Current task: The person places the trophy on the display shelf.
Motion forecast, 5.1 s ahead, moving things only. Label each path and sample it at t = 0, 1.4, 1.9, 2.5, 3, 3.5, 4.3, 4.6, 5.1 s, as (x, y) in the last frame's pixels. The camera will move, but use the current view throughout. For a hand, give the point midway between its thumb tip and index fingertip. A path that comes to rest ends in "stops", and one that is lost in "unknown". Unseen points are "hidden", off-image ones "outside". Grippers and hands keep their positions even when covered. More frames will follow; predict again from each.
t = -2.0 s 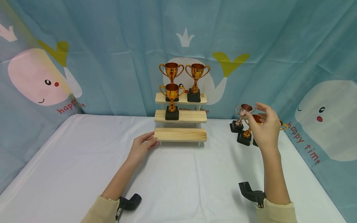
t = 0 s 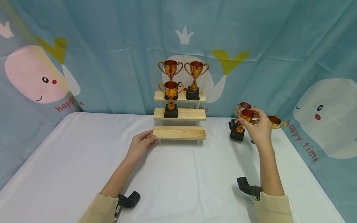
gold trophy with black base: (243, 124) (228, 110) (217, 100) (201, 98) (196, 100) stops
right hand: (245, 113) (228, 97) (216, 87) (199, 84) (192, 86) (192, 87) (203, 88) (210, 91) (227, 99)

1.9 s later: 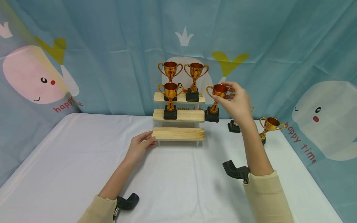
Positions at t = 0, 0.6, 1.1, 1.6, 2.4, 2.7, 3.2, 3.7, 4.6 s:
gold trophy with black base: (216, 102) (201, 99) (196, 101) stops
right hand: (215, 89) (198, 85) (192, 88) (192, 88) (202, 90) (210, 93) (227, 100) (243, 107) (267, 112)

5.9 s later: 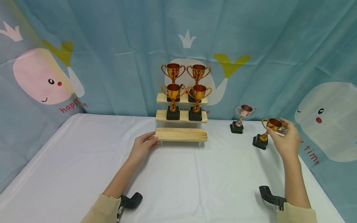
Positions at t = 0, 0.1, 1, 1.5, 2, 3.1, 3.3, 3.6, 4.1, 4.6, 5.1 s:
gold trophy with black base: (267, 133) (267, 133) (265, 131) (256, 128) (247, 127) (211, 121) (204, 121) (196, 121) (183, 121) (174, 121) (171, 121)
right hand: (274, 123) (274, 124) (271, 120) (261, 118) (250, 117) (210, 111) (202, 109) (193, 110) (179, 110) (169, 110) (166, 110)

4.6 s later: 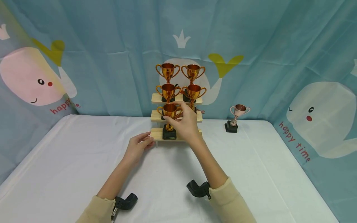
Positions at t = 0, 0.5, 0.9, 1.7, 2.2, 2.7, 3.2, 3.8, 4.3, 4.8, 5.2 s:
right hand: (164, 110) (161, 110) (161, 110) (187, 110) (210, 106) (230, 103) (238, 103) (238, 105) (238, 108) stops

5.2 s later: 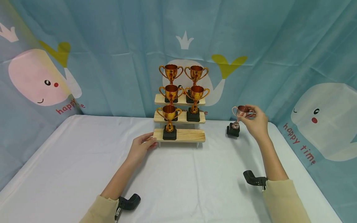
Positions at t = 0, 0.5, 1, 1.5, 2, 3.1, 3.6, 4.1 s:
rose-silver trophy with black base: (238, 121) (236, 121) (230, 123) (223, 123) (214, 122) (198, 123) stops
right hand: (241, 110) (239, 111) (233, 113) (226, 112) (216, 111) (197, 113) (194, 113) (196, 111)

